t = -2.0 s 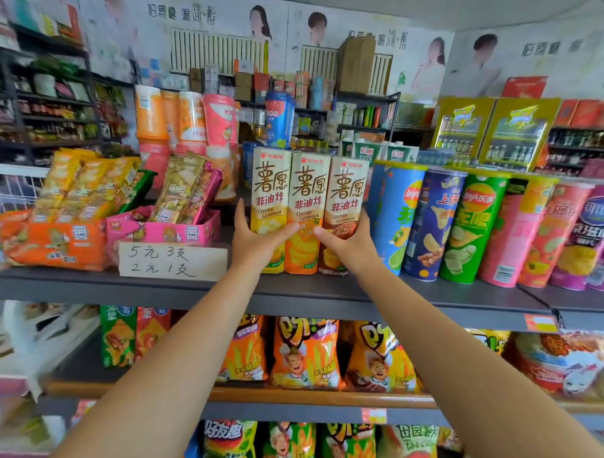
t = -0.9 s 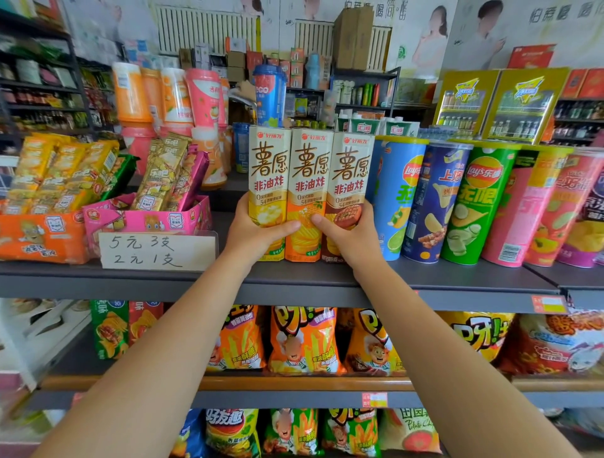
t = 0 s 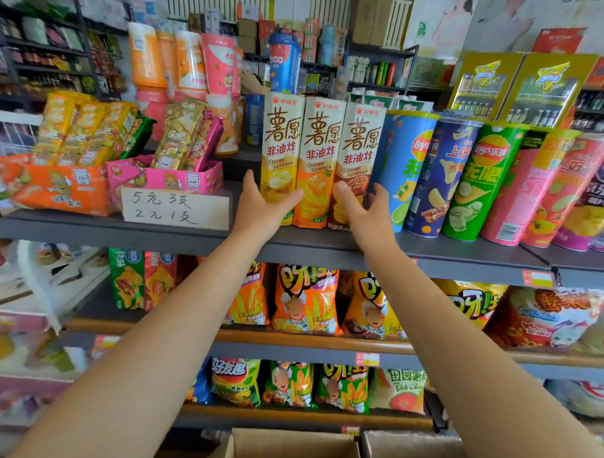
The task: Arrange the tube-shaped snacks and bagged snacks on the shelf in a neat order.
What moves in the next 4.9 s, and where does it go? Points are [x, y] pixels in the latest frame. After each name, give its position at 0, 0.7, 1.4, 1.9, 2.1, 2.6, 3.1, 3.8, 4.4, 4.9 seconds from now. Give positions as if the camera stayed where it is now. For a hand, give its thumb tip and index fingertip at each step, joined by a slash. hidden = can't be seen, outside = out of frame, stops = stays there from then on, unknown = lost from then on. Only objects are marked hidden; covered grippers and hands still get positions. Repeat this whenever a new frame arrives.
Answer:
green and red chip boxes: [143, 278] [143, 278] [143, 278] [143, 278] [143, 278] [143, 278] [143, 278] [141, 273] [154, 272] [158, 270]
orange potato stick bag: [245, 295] [245, 295] [245, 295] [222, 285] [212, 285] [217, 285] [233, 286] stops
left hand: [301, 187]/[253, 168] [238, 347]/[236, 303] [240, 360]/[236, 307] [218, 299]/[197, 275] [216, 300]/[207, 284] [222, 280]/[215, 279] [236, 279]/[226, 266] [137, 269]/[99, 250] [152, 271]/[134, 247] [154, 270]/[134, 244]
right hand: [339, 185]/[370, 181] [310, 334]/[318, 288] [311, 349]/[328, 303] [235, 320]/[263, 299] [234, 320]/[243, 304] [232, 285]/[252, 288] [242, 290]/[254, 299] [149, 286]/[180, 268] [170, 271]/[189, 254] [159, 281]/[188, 261]

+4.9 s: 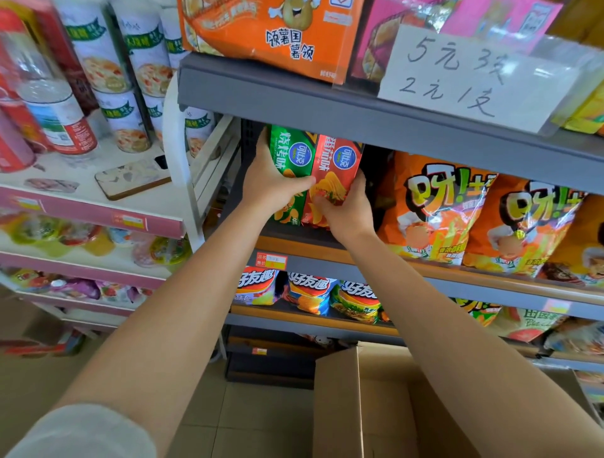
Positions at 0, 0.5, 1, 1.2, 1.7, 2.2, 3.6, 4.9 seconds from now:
left hand: [314, 178]/[276, 138] [316, 178]/[282, 141] [320, 181]/[286, 139] [319, 179]/[297, 153] [320, 177]/[279, 150] [438, 238]/[395, 192] [444, 208]/[402, 188] [548, 245]/[518, 208]
right hand: [319, 193]/[348, 170] [309, 183]/[339, 164] [310, 184]/[337, 167] [309, 182]/[331, 168] [318, 196]/[351, 176] [468, 255]/[494, 233] [456, 222]/[461, 210] [560, 242]/[553, 230]

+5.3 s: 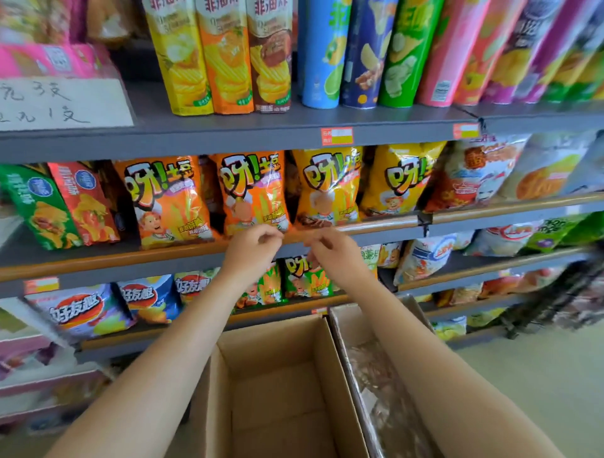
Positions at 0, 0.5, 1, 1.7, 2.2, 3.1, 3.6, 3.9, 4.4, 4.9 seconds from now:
left hand: [277, 233]/[286, 233] [337, 219]/[311, 204] [332, 178]/[310, 176] [333, 181]/[305, 170] [353, 190]/[338, 182] [408, 168]/[382, 159] [385, 167]/[360, 168] [382, 170]/[364, 169] [470, 181]/[457, 178] [476, 163]/[449, 162]
right hand: [314, 239]/[305, 244] [362, 210]/[369, 201] [341, 178]/[342, 174] [339, 188]/[342, 174] [420, 202]/[419, 196] [415, 174]/[415, 163] [409, 169]/[396, 172] [420, 170]/[407, 172] [499, 161]/[506, 170] [491, 165]/[485, 166]

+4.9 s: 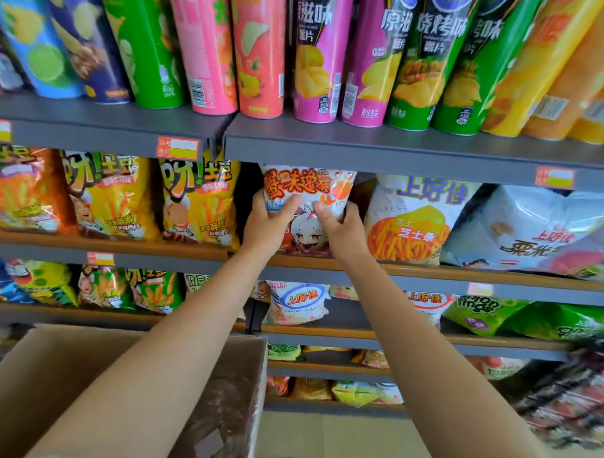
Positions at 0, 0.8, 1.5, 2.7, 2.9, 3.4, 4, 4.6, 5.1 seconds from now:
cheese sticks bag: [415, 219] [415, 219] [418, 221] [422, 220] [422, 220] [422, 220] [402, 216] [414, 218] [412, 221]
left hand: [295, 196]/[277, 189] [390, 218]/[374, 199] [402, 219]/[379, 211] [292, 191]/[278, 199] [285, 209]/[278, 211] [401, 223]/[374, 203] [397, 199]/[373, 211] [398, 224]/[380, 217] [401, 230]/[385, 207]
right hand: [315, 202]/[328, 202] [446, 224]/[456, 218] [440, 218]/[454, 209] [324, 189]/[333, 202] [343, 219]/[348, 215] [456, 220]/[461, 224] [427, 201]/[432, 212] [427, 236]/[437, 225] [440, 251]/[441, 221]

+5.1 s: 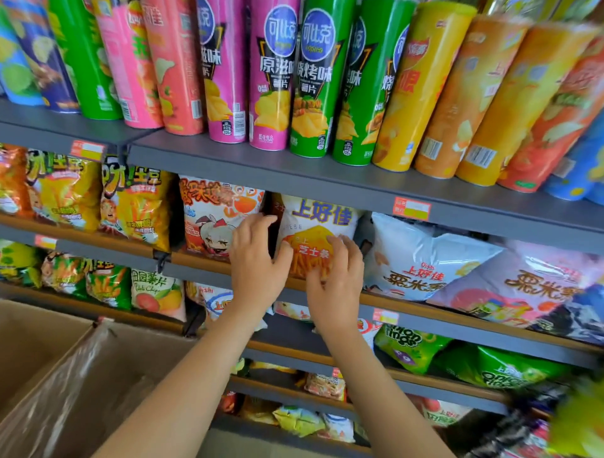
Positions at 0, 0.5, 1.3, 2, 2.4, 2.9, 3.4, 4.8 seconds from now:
cheese sticks bag: [315, 236] [315, 236] [315, 236] [315, 236] [315, 236] [315, 236] [315, 236] [295, 236]
light blue corn sticks bag: [422, 261] [416, 259] [417, 260] [411, 260] [399, 257] [402, 257] [411, 259] [411, 259]
left hand: [283, 243]/[275, 220] [418, 273]/[388, 242] [417, 251]/[394, 227] [420, 246]/[388, 228] [406, 243]/[376, 229] [402, 244]/[374, 236] [299, 248]/[302, 266] [250, 245]/[249, 230]
right hand: [319, 267]/[326, 240] [432, 279]/[453, 266] [417, 263]/[437, 249] [414, 258]/[430, 250] [402, 252]/[422, 246] [410, 252]/[423, 255] [332, 257]/[350, 239] [306, 238]/[339, 228]

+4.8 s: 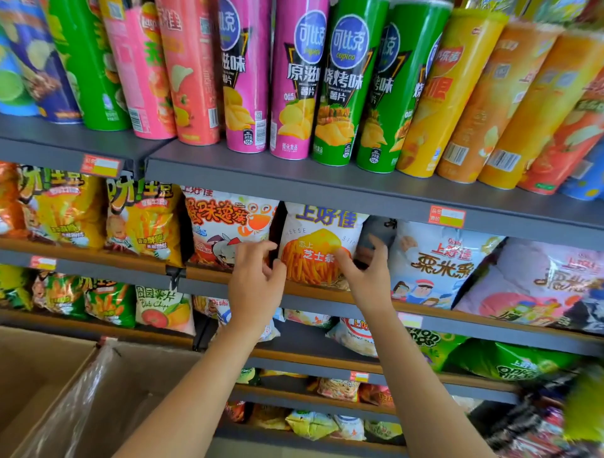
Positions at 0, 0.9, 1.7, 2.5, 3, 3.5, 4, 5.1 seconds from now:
light blue corn sticks bag: [438, 264] [438, 263] [423, 263] stops
pink corn sticks bag: [530, 283] [530, 283] [530, 283] [530, 283] [518, 279] [499, 277] [504, 278] [541, 279]
left hand: [278, 258]/[275, 243] [429, 258]/[402, 245] [405, 239]/[392, 236] [492, 263]/[486, 263] [558, 294]/[503, 260] [520, 274]/[483, 254] [516, 275]/[485, 262] [532, 290]/[533, 252]
right hand: [335, 249]/[363, 236] [463, 258]/[472, 251] [449, 249]/[437, 242] [539, 278]/[522, 273] [562, 286]/[552, 276] [529, 282]/[523, 272] [536, 280]/[524, 273] [571, 316]/[551, 314]

